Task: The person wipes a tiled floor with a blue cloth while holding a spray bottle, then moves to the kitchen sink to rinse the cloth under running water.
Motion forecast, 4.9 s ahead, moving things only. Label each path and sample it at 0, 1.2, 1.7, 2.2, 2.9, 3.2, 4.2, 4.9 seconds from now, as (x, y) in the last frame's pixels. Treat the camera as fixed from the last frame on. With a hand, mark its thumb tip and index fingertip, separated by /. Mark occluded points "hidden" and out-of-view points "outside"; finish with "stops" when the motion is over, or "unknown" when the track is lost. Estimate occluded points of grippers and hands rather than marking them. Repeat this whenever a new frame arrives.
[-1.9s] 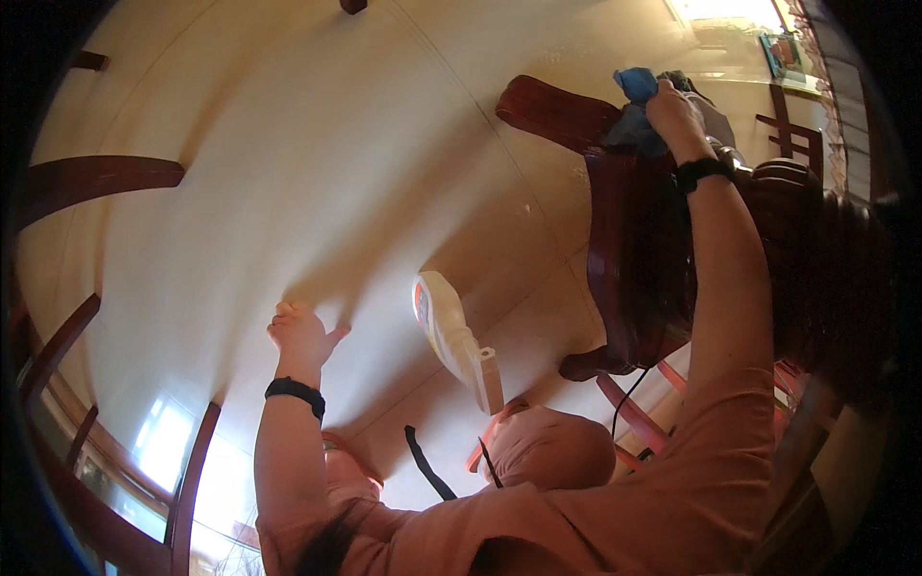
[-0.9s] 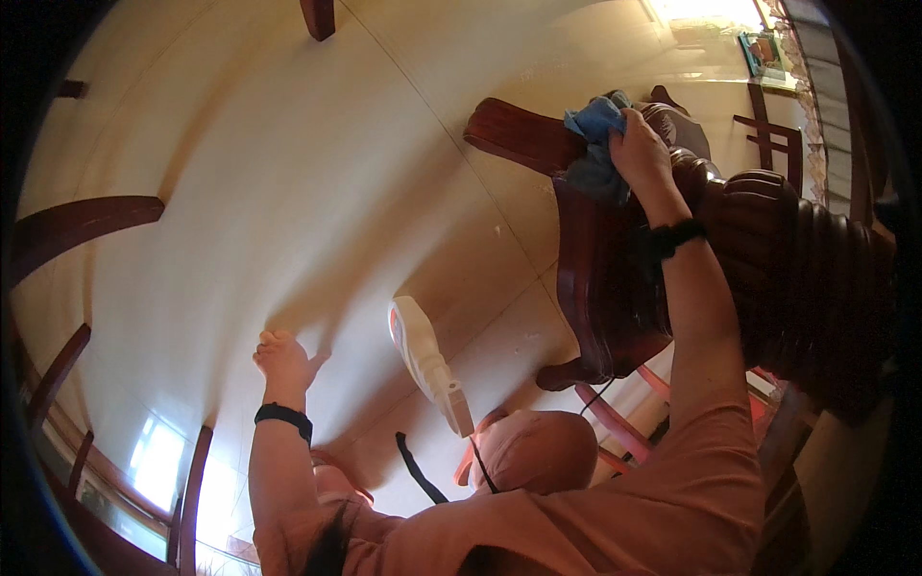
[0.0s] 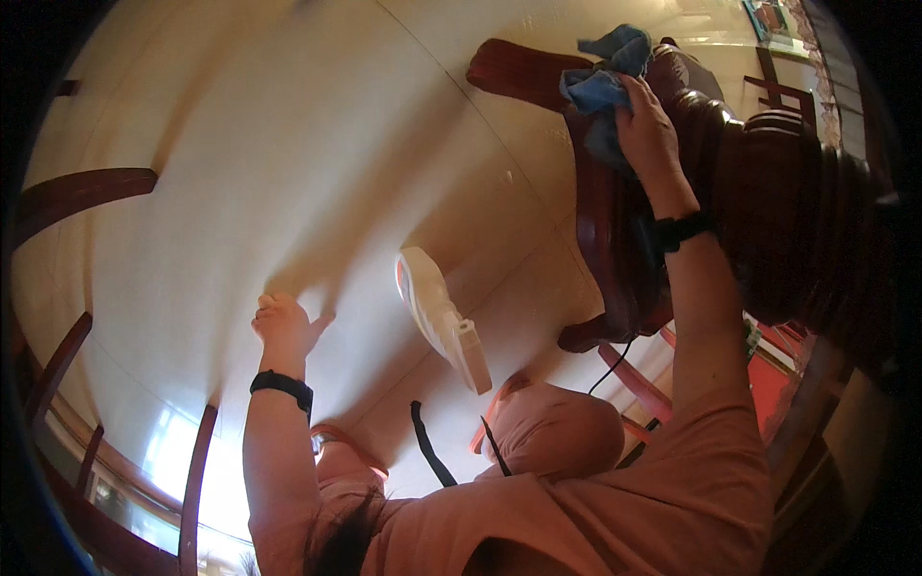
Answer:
blue cloth: (605, 86) (531, 264) (497, 149) (549, 285) (531, 296) (500, 337) (527, 250) (528, 284)
left hand: (326, 320)/(281, 306) (323, 319)/(277, 301) (322, 322)/(273, 307) (317, 322)/(270, 308) (314, 325)/(268, 308) (308, 326)/(263, 306) (313, 311)/(271, 297) (453, 326)/(439, 291)
right hand: (617, 104)/(620, 72) (558, 230)/(562, 226) (490, 142)/(514, 119) (562, 292)/(568, 291) (537, 295)/(552, 284) (501, 338)/(527, 333) (486, 260)/(502, 230) (495, 311)/(500, 284)

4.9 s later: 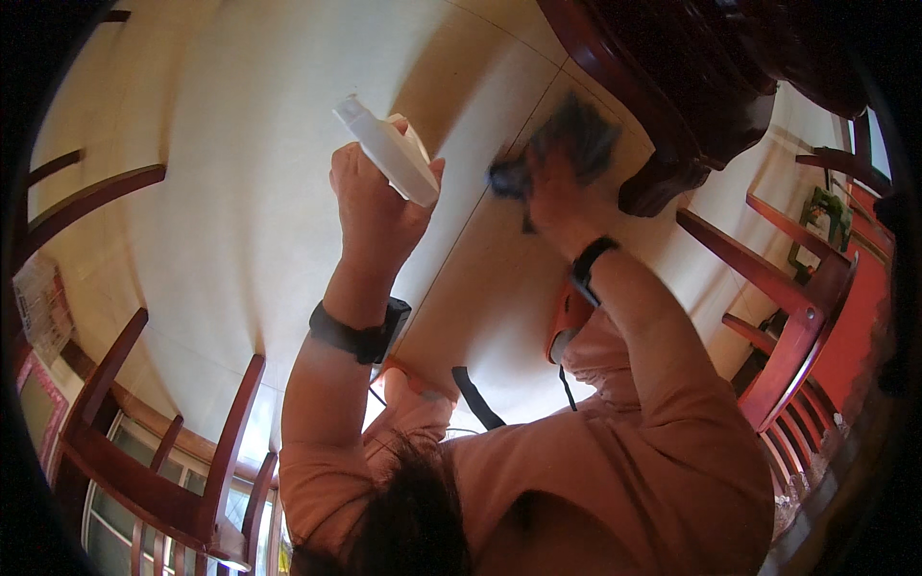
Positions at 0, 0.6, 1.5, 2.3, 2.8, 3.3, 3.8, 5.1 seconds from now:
blue cloth: (562, 144) (466, 204) outside (456, 3) (371, 7) outside (389, 20) (396, 154)
white spray bottle with orange label: (399, 151) (243, 232) (232, 250) stops
left hand: (435, 169)/(400, 131) (249, 228)/(225, 212) (282, 265)/(272, 256) (281, 268)/(270, 259) (284, 270)/(272, 261) (287, 276)/(275, 266) stops
right hand: (535, 184)/(530, 151) (491, 216)/(472, 196) outside (440, 12)/outside (373, 18)/outside outside (385, 25)/outside (421, 164)/(388, 166)

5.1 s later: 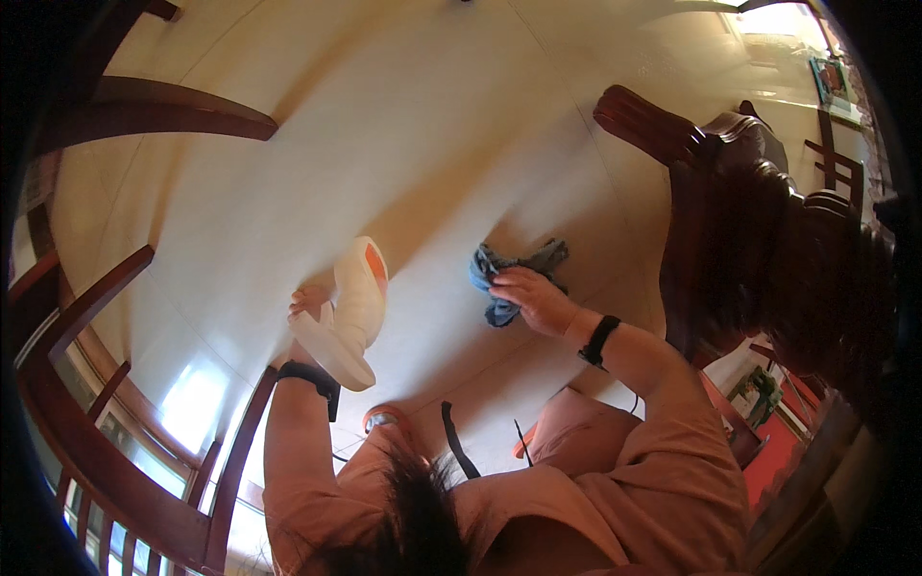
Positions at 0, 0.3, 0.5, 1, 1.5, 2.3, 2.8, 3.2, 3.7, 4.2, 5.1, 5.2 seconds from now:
blue cloth: (504, 274) (590, 183) (549, 200) (582, 212) (481, 308) (603, 380) (650, 386) (649, 382) (650, 396) (667, 381) (640, 372) (653, 355)
red wooden chair: (735, 425) (735, 425) (735, 425) (735, 425) (735, 425) (735, 425) (735, 425) (713, 475) (704, 481) stops
left hand: (347, 316)/(332, 294) (346, 317)/(331, 294) (344, 316)/(328, 292) (343, 311)/(329, 286) (346, 309)/(333, 282) (329, 299)/(304, 273) (426, 367)/(417, 354) (510, 391)/(504, 377) (482, 378)/(472, 367) (413, 364)/(380, 341) stops
right hand: (518, 291)/(496, 282) (604, 190)/(596, 156) (552, 227)/(542, 202) (582, 224)/(587, 193) (489, 324)/(474, 305) (624, 388)/(617, 372) (666, 394)/(674, 380) (665, 379)/(665, 375) (665, 399)/(664, 396) (670, 394)/(685, 381) (642, 376)/(658, 370) (647, 369)/(664, 366)

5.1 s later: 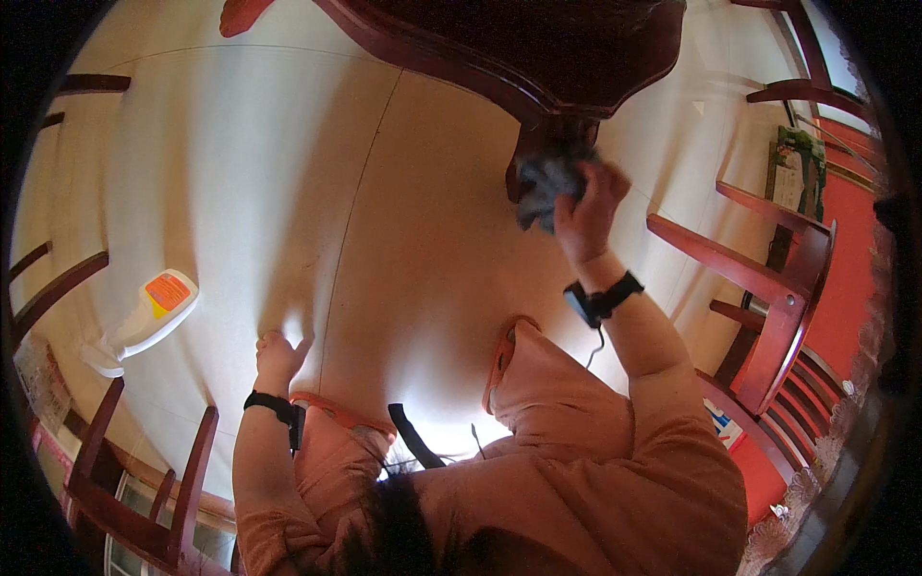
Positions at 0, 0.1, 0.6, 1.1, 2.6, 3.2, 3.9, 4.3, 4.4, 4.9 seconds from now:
blue cloth: (549, 184) (550, 151) (548, 193) (522, 226) (378, 55) (512, 135) (541, 123) (532, 200) (557, 181) (537, 188)
right hand: (562, 188)/(572, 164) (562, 174)/(576, 152) (551, 206)/(565, 181) (537, 236)/(527, 219) (398, 102)/(391, 91) (507, 174)/(510, 168) (507, 158)/(503, 143) (546, 217)/(535, 184) (569, 203)/(562, 161) (545, 214)/(536, 183)

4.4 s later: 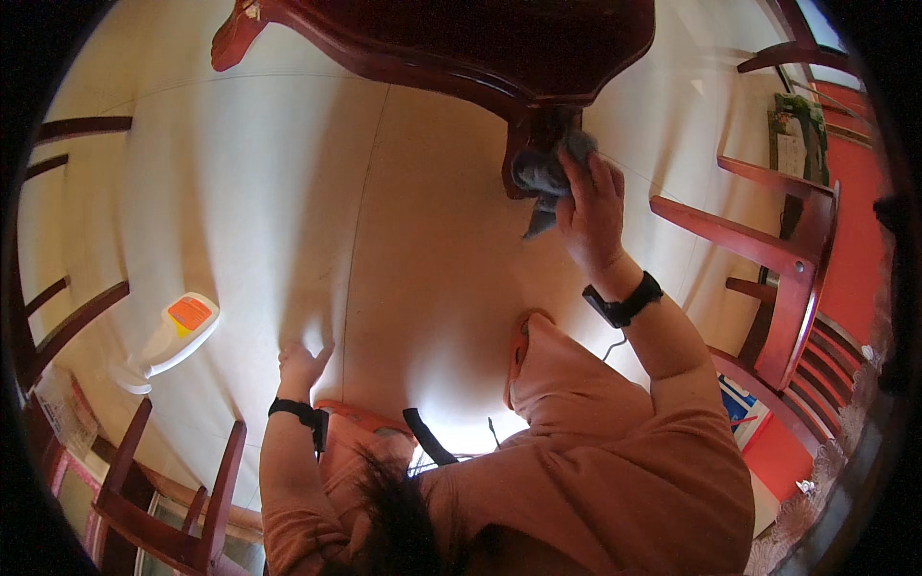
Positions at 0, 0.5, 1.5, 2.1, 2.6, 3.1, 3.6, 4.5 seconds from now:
blue cloth: (547, 173) (533, 183) (605, 65) (576, 95) (640, 29) outside outside outside
left hand: (334, 347)/(296, 344) (329, 348)/(294, 341) (434, 345)/(410, 330) (437, 309)/(403, 284) (440, 307)/(400, 278) (434, 312)/(399, 288) stops
right hand: (563, 193)/(548, 153) (544, 207)/(531, 178) (641, 52)/(642, 49) (588, 92)/(585, 87) (635, 53)/(645, 36) outside outside outside

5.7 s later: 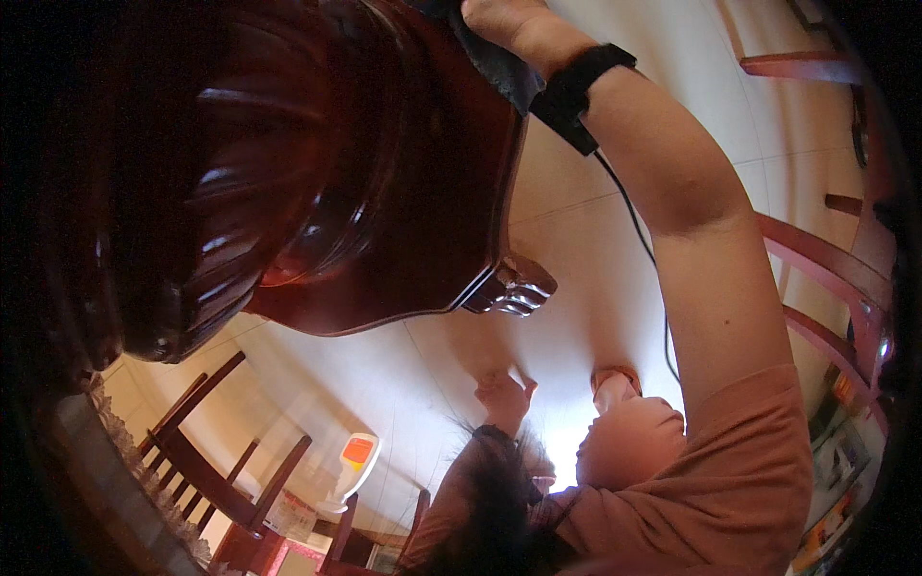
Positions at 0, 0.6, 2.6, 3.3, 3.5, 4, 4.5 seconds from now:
blue cloth: (493, 60) (588, 123) (576, 217) (573, 210) (582, 232) (632, 174) (602, 240)
right hand: outside (619, 120)/(617, 80) (541, 254)/(530, 251) (525, 231)/(512, 227) (544, 247)/(528, 243) (648, 162)/(652, 143) (617, 243)/(601, 215)

